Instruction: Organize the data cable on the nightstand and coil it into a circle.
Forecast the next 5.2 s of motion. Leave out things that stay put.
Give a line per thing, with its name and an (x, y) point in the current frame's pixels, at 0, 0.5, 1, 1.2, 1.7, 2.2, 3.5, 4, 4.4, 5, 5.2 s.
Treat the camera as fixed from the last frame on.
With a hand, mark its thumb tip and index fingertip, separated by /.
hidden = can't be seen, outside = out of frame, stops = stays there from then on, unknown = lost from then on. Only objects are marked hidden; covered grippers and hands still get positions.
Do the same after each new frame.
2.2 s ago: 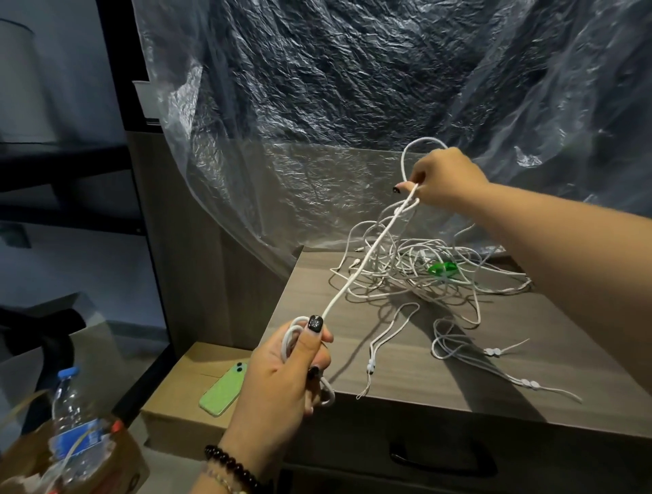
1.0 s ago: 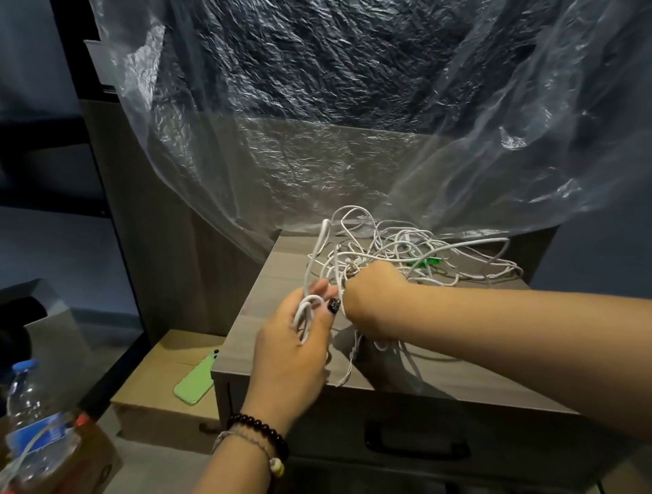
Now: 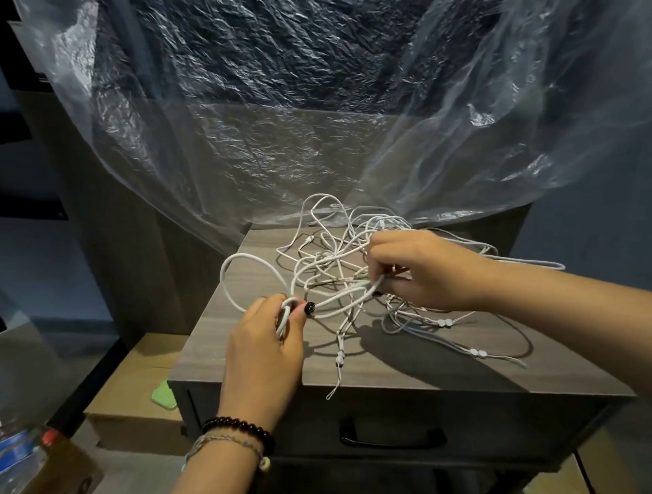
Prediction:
thick white data cable: (301, 304) (296, 297) (285, 287) (290, 290) (292, 300) (285, 290) (306, 287) (316, 290) (312, 280) (320, 324) (325, 375)
left hand: (306, 307)/(310, 310) (291, 303)/(292, 305) (282, 298)/(290, 282) (285, 302)/(294, 284) (280, 302)/(293, 305) (274, 301)/(286, 307) (285, 302)/(297, 315) (296, 307)/(308, 319) (292, 301)/(307, 316) (309, 352)/(333, 348) (323, 401)/(350, 389)
right hand: (376, 283)/(374, 284) (377, 272)/(395, 268) (374, 248)/(371, 244) (363, 243)/(367, 251) (370, 194)/(379, 193) (355, 217)/(361, 223) (434, 348)/(418, 310) (428, 335)/(452, 320) (426, 249)/(438, 264) (449, 357)/(428, 340) (420, 456)/(390, 442)

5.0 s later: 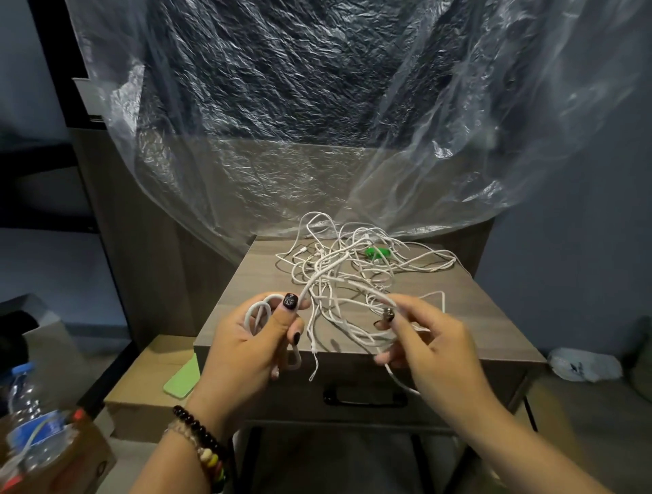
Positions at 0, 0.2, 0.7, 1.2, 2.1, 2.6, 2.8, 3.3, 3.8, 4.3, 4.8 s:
thick white data cable: (304, 290) (305, 316) (297, 398) (251, 390) (315, 455) (313, 483) outside (292, 485) (277, 404) (283, 403) (287, 421)
left hand: (295, 301)/(312, 305) (301, 321)/(319, 323) (292, 387)/(312, 397) (267, 418)/(263, 409) (295, 410)/(359, 439) (311, 435)/(359, 443) (311, 419)/(349, 482) (323, 435)/(326, 480) (277, 399)/(292, 422) (285, 385)/(310, 414) (294, 390)/(309, 412)
right hand: (390, 317)/(373, 301) (366, 373)/(348, 366) (444, 372)/(445, 348) (409, 377)/(448, 305) (338, 437)/(329, 437) (321, 456)/(317, 452) (325, 447)/(320, 440) (360, 411)/(352, 424) (361, 389)/(355, 403) (331, 420)/(320, 411) (315, 475)/(293, 448)

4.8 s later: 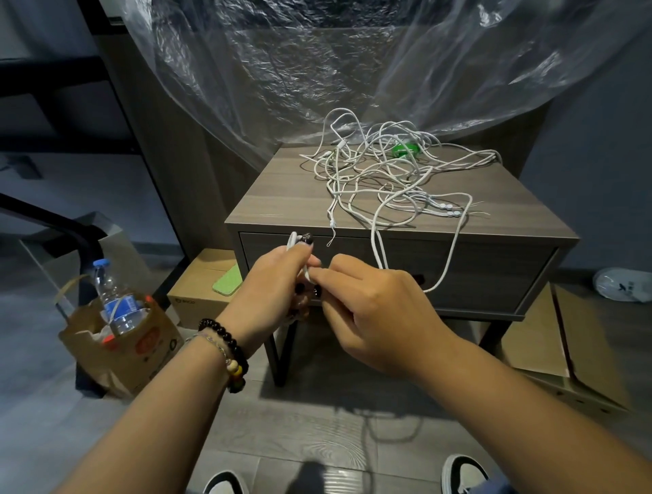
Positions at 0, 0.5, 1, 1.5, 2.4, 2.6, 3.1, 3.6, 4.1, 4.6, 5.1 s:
thick white data cable: (302, 260) (257, 256) (268, 267) (266, 271) (250, 273) (280, 289) (315, 288) (337, 273) (332, 244) (307, 216) (299, 205)
left hand: (309, 238)/(324, 263) (236, 214)/(283, 228) (282, 219)/(287, 232) (274, 223)/(284, 225) (260, 222)/(276, 240) (302, 249)/(307, 275) (334, 266)/(352, 289) (356, 251)/(375, 266) (348, 219)/(369, 229) (323, 205)/(344, 213) (312, 198)/(335, 207)
right hand: (324, 290)/(307, 277) (314, 287)/(298, 279) (309, 297)/(297, 295) (301, 308)/(288, 301) (337, 289)/(334, 290) (335, 286)/(332, 284) (344, 267)/(343, 267) (426, 256)/(468, 224) (397, 235)/(402, 205) (335, 197)/(336, 178) (346, 166)/(354, 161)

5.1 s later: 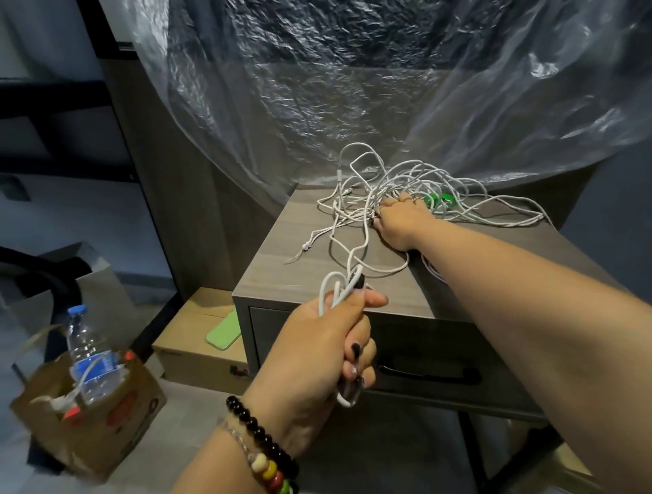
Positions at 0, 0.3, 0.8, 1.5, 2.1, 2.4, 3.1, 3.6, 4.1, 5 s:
thick white data cable: (339, 295) (339, 296) (359, 306) (387, 297) (400, 367) (351, 354) (297, 345) (316, 364) (313, 368) (318, 391)
short white lanyard: (492, 291) (492, 291) (489, 295) (532, 307) outside stops
left hand: (359, 289)/(389, 301) (356, 294)/(385, 306) (379, 303)/(409, 317) (410, 290)/(445, 305) (449, 392)/(480, 423) (410, 387)/(369, 389) (312, 334)/(325, 353) (322, 331)/(344, 344) (329, 326)/(340, 336) (298, 318)/(327, 341)
right hand: (375, 219)/(382, 212) (374, 230)/(377, 214) (470, 285)/(470, 286) (466, 227)/(461, 191) (472, 408)/(444, 409) (457, 351)/(448, 356) (464, 299)/(437, 296) (431, 355)/(379, 327) (407, 407)/(345, 386) (355, 461)/(347, 409)

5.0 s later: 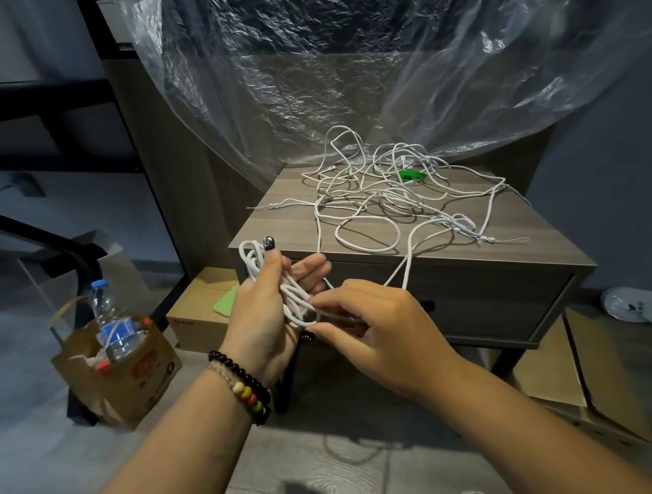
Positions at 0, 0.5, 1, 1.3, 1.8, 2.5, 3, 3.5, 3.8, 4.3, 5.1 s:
thick white data cable: (287, 290) (286, 289) (224, 273) (266, 289) (326, 320) (344, 318) (393, 346) (408, 372) (402, 365) (410, 370) (409, 370)
short white lanyard: (469, 230) (469, 230) (469, 230) (469, 230) (469, 230) (469, 230) (469, 230) (469, 230) (469, 230) (464, 340) (525, 447)
left hand: (273, 246)/(294, 259) (280, 254)/(302, 265) (215, 232)/(239, 247) (263, 239)/(281, 262) (334, 273)/(348, 301) (364, 311)/(367, 337) (386, 354)/(384, 361) (402, 381)/(407, 386) (399, 371)/(402, 378) (414, 374)/(410, 381) (413, 380)/(418, 388)
right hand: (310, 325)/(308, 301) (315, 323)/(311, 312) (358, 301)/(351, 303) (368, 298)/(366, 296) (362, 297)/(359, 294) (396, 286)/(393, 281) (455, 376)/(443, 364) (472, 460)/(468, 466) (445, 472)/(444, 469) (444, 484)/(444, 479) (453, 449)/(456, 442)

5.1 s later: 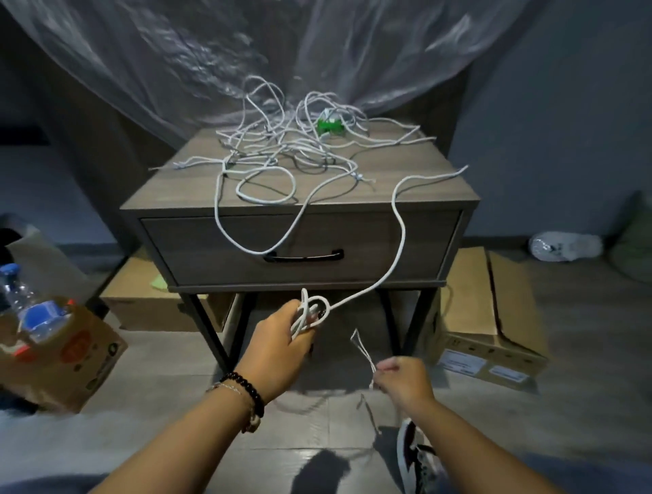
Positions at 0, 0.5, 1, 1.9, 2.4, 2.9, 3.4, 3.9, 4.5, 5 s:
thick white data cable: (310, 312) (229, 233) (210, 205) (265, 188) (251, 223) (268, 238) (301, 255) (235, 271) (228, 272) (231, 275)
short white lanyard: (365, 354) (368, 258) (270, 111) hidden hidden hidden hidden hidden hidden hidden
left hand: (314, 321)/(317, 327) (250, 230)/(252, 245) (228, 195)/(237, 205) (285, 186)/(286, 202) (261, 190)/(271, 211) (286, 211)/(292, 235) (325, 247)/(334, 272) (244, 220)/(251, 248) (232, 229)/(266, 249) (233, 232)/(247, 248)
right hand: (373, 382)/(373, 375) (383, 271)/(370, 259) (277, 124)/(279, 122) (358, 155)/(327, 133) (355, 200)/(350, 211) (388, 212)/(393, 239) (377, 223)/(363, 234) (327, 235)/(316, 222) (225, 322)/(231, 293) (239, 312)/(249, 304)

